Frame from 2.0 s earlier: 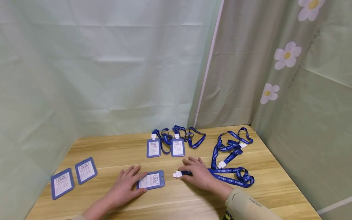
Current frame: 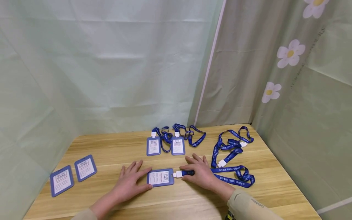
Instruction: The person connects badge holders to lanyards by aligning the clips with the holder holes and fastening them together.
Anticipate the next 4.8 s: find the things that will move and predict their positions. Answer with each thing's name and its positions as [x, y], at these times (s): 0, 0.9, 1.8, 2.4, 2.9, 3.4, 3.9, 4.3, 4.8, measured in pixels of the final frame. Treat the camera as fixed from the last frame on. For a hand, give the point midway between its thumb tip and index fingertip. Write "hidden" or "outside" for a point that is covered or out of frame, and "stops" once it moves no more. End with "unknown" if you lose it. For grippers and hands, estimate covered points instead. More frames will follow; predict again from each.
blue badge holder: [161, 178] [161, 177] [161, 177] [161, 177] [161, 177] [161, 177] [161, 177] [160, 178] [152, 178]
blue lanyard with white clip: [227, 174] [227, 174] [226, 174] [226, 174] [227, 174] [226, 174] [226, 174] [226, 174] [219, 173]

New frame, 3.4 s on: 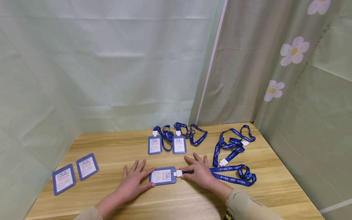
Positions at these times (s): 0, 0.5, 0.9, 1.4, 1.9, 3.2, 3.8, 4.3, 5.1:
blue badge holder: [162, 176] [163, 176] [162, 177] [154, 177] [140, 179] [125, 176] [125, 175] [120, 169] [122, 161]
blue lanyard with white clip: [228, 174] [227, 174] [227, 173] [220, 173] [211, 173] [183, 168] [182, 168] [168, 173] [145, 161]
right hand: [175, 174] [175, 174] [175, 175] [179, 175] [181, 174] [186, 174] [190, 187] [173, 194] [143, 182]

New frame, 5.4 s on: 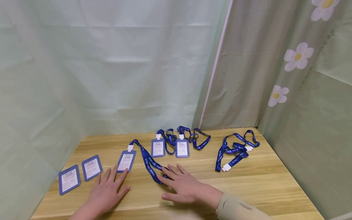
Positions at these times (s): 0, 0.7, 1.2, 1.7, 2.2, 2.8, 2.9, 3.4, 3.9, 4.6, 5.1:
blue badge holder: [126, 161] [125, 159] [127, 152] stops
blue lanyard with white clip: [150, 163] [143, 162] [139, 152] [139, 150] [141, 150] stops
left hand: [123, 179] [121, 175] [123, 165] [125, 161] [125, 161] [124, 160] [124, 160] [129, 164] [145, 171] [169, 181] [192, 190]
right hand: [153, 187] [147, 191] [138, 179] [135, 174] [138, 176] [139, 175] [139, 175] [155, 172] [177, 168] [206, 164] [220, 164]

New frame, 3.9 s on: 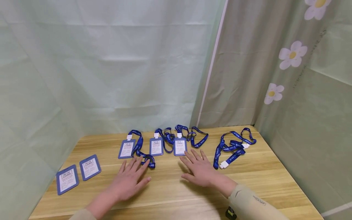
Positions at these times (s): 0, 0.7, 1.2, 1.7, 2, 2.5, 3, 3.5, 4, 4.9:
blue lanyard with white clip: [229, 152] [229, 152] [229, 152] [229, 152] [229, 152] [229, 151] [227, 152] [239, 148] [244, 157] [252, 171]
left hand: [143, 169] [167, 179] [190, 187] [211, 196] [217, 198] unknown
right hand: [175, 166] [203, 161] [218, 161] [222, 164] [219, 163] [218, 165] [227, 139] [255, 110] unknown

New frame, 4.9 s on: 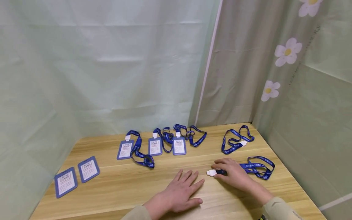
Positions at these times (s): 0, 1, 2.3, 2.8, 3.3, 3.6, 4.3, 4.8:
blue lanyard with white clip: [250, 168] [248, 168] [239, 168] stops
blue badge holder: [89, 169] [89, 169] [89, 168] [94, 170] [107, 173] [115, 176] [119, 178] [123, 181]
right hand: [207, 171] [203, 174] [189, 175] stops

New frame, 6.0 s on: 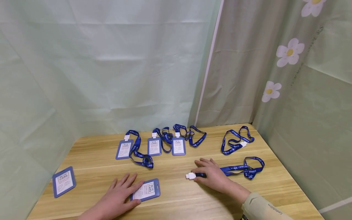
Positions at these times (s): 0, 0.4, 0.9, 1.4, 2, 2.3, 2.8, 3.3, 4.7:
blue lanyard with white clip: [238, 169] [238, 170] [236, 171] [235, 171] [232, 173] stops
blue badge holder: [145, 191] [156, 191] [161, 189] [163, 188] [165, 188] [165, 188] [165, 188] hidden [166, 188]
left hand: [137, 191] [149, 191] [154, 189] stops
right hand: [187, 176] [187, 179] [186, 182] [185, 183] [183, 185] [181, 186] stops

